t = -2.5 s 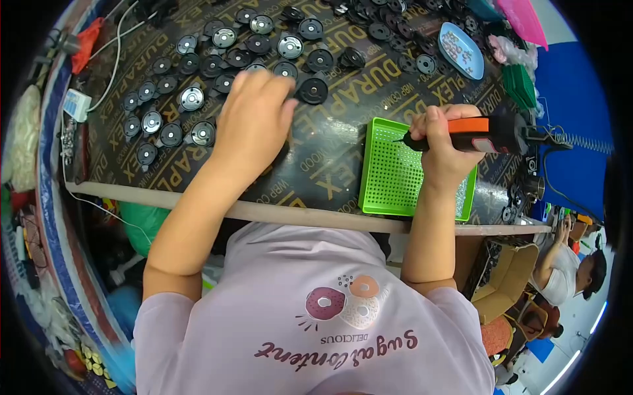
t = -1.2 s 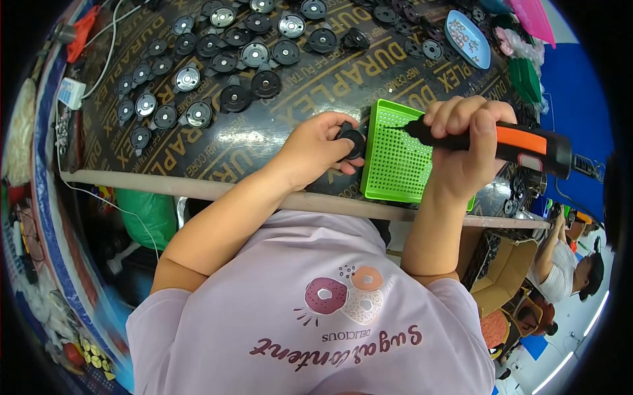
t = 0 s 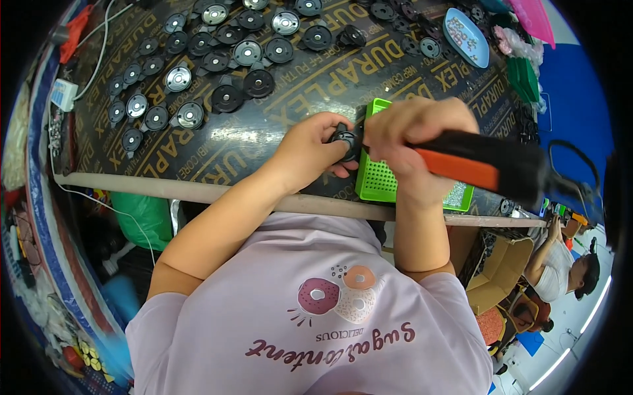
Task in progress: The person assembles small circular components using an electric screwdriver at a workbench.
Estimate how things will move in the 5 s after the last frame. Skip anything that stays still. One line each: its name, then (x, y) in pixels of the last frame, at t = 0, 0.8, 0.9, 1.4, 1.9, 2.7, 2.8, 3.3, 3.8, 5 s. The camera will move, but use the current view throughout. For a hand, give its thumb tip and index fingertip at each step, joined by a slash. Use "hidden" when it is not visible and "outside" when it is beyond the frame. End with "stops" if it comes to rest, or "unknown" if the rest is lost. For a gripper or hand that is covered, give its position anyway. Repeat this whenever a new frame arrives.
black and orange electric screwdriver: (463, 161) (480, 121) (477, 121) (475, 147) (453, 153) (479, 115) (478, 116) (483, 122) (463, 142) (472, 111)
round black plastic component: (343, 145) (342, 143) (342, 143) (343, 141) (343, 141) (340, 143) (337, 140) (338, 143) (339, 140) (207, 235)
left hand: (348, 145)/(353, 128) (346, 141)/(349, 128) (346, 141)/(351, 128) (349, 141)/(355, 129) (348, 140)/(355, 131) (343, 142)/(347, 124) (343, 141)/(342, 126) (342, 144)/(346, 131) (345, 140)/(349, 131) (199, 234)/(212, 224)
right hand: (396, 142)/(424, 130) (431, 88)/(451, 96) (428, 87)/(448, 95) (438, 114)/(449, 117) (385, 121)/(409, 124) (428, 84)/(448, 93) (426, 84)/(445, 93) (442, 87)/(461, 95) (407, 113)/(436, 112) (419, 82)/(439, 92)

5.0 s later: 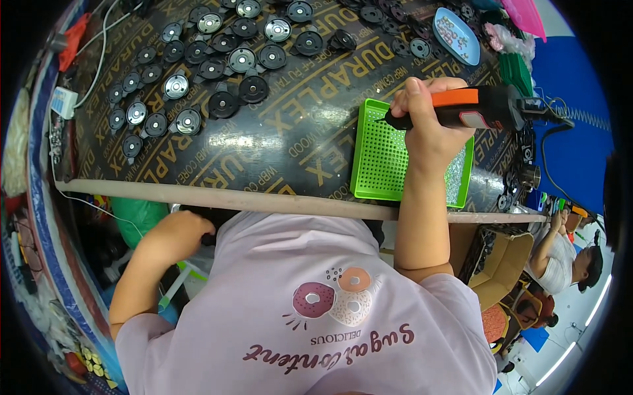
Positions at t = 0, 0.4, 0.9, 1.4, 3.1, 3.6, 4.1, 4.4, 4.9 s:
black and orange electric screwdriver: (459, 108) (460, 114) (456, 112) (454, 113) (428, 134) (422, 143) (465, 121) (459, 112) (468, 123)
round black plastic component: (253, 89) (253, 89) (260, 86) (319, 138) (332, 147) (331, 148) (329, 148) (332, 145) (335, 147)
left hand: (200, 237)/(212, 228) (239, 160)/(234, 156) (262, 91)/(248, 76) (324, 140)/(326, 125) (340, 144)/(334, 129) (338, 147)/(333, 130) (336, 148)/(337, 131) (335, 146)/(331, 129) (337, 145)/(344, 134)
right hand: (406, 82)/(426, 90) (412, 87)/(435, 91) (399, 88)/(422, 93) (398, 89)/(420, 93) (363, 112)/(398, 106) (349, 123)/(383, 115) (414, 88)/(442, 95) (405, 85)/(429, 87) (428, 88)/(453, 94)

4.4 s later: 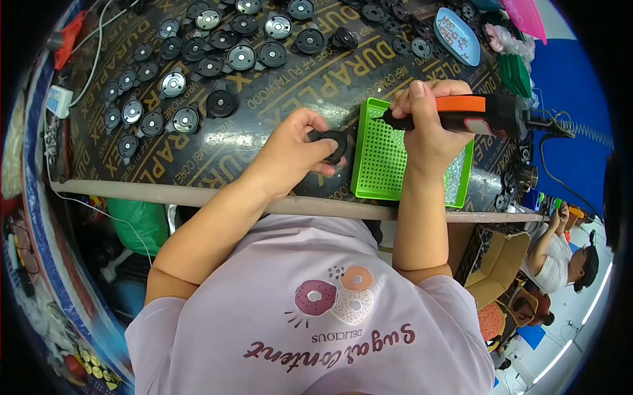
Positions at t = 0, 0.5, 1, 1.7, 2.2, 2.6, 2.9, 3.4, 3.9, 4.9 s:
black and orange electric screwdriver: (461, 114) (471, 125) (446, 145) (469, 166) (454, 106) (451, 101) (473, 135) (441, 143) (440, 156) (456, 105)
left hand: (334, 146)/(329, 129) (336, 145)/(342, 133) (340, 144)/(345, 135) (337, 147)/(342, 137) (332, 147)/(330, 133) (333, 144)/(338, 133) (335, 141)/(340, 134) (336, 141)/(340, 135) (336, 141)/(341, 135) (212, 179)/(208, 174)
right hand: (406, 84)/(432, 87) (431, 89)/(455, 96) (380, 119)/(415, 115) (410, 146)/(445, 130) (399, 79)/(415, 85) (396, 78)/(413, 86) (433, 104)/(459, 104) (369, 125)/(406, 117) (363, 139)/(400, 130) (406, 76)/(421, 86)

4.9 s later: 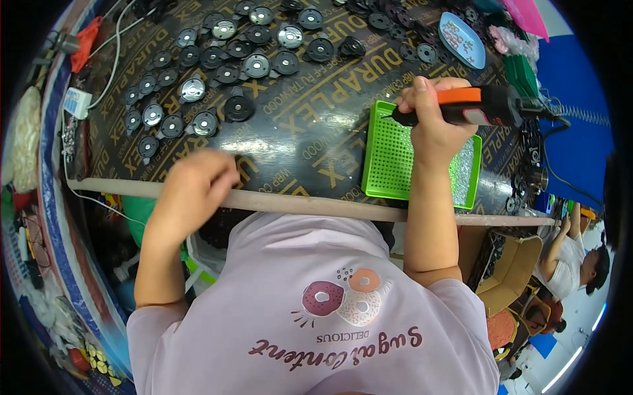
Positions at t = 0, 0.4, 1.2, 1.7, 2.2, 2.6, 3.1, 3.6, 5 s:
black and orange electric screwdriver: (461, 107) (461, 108) (447, 145) (435, 151) (443, 146) (461, 138) (459, 147) (456, 149) (430, 153)
round black plastic component: (238, 109) (240, 106) (344, 152) stops
left hand: (231, 178)/(227, 174) (240, 110)/(230, 93) (349, 150)/(351, 135) (349, 152)/(352, 137) (347, 152)/(353, 134) (351, 151)/(359, 141) (353, 152)/(359, 145) (355, 154)/(360, 148) (348, 154)/(349, 136)
right hand: (413, 80)/(428, 89) (415, 84)/(438, 88) (381, 125)/(417, 117) (362, 137)/(401, 126) (385, 123)/(418, 119) (443, 114)/(453, 113) (431, 124)/(449, 122) (422, 123)/(443, 125) (368, 130)/(391, 129)

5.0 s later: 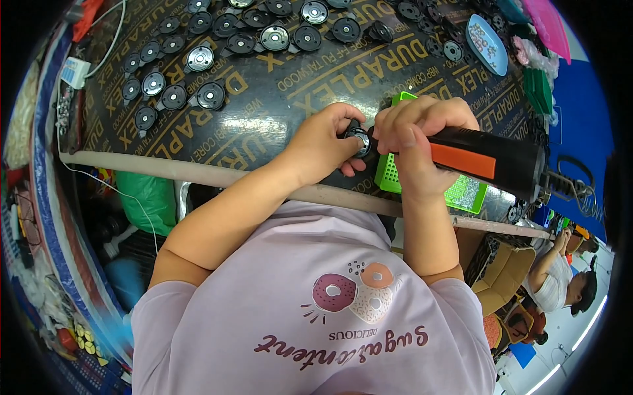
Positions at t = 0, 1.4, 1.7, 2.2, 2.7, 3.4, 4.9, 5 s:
black and orange electric screwdriver: (460, 156) (488, 112) (485, 110) (498, 146) (486, 150) (504, 142) (482, 152) (478, 152)
round black plastic component: (357, 142) (363, 135) (362, 136) (367, 132) (366, 133) (357, 139) (366, 140) (366, 139)
left hand: (360, 142)/(363, 123) (367, 134)/(372, 122) (367, 134)/(371, 122) (371, 132)/(374, 122) (369, 133)/(375, 120) (376, 138)/(380, 132) (373, 140)/(374, 120) (373, 141)/(374, 124)
right hand: (399, 122)/(422, 125) (447, 75)/(465, 84) (444, 73)/(462, 83) (458, 109)/(484, 112) (429, 111)/(462, 115) (496, 112)/(495, 116) (423, 118)/(457, 121) (418, 118)/(451, 121)

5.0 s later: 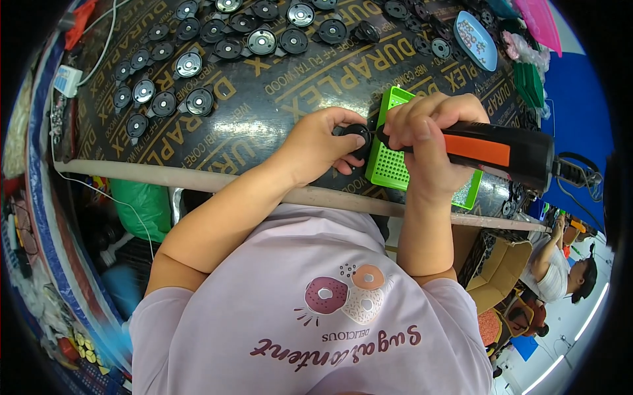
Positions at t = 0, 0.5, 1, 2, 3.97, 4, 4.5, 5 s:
black and orange electric screwdriver: (467, 147) (462, 156) (484, 106) (497, 135) (477, 93) stops
left hand: (363, 140)/(364, 124) (360, 139)/(363, 126) (356, 137)/(358, 118) (360, 128)/(363, 119) (217, 229)/(218, 223) (220, 228)/(221, 221) (192, 120)/(191, 108) (173, 106)/(171, 97)
right hand: (404, 116)/(438, 117) (402, 120)/(428, 124) (440, 72)/(454, 84) (469, 99)/(486, 103) (432, 61)/(439, 73) (434, 60)/(441, 73) stops

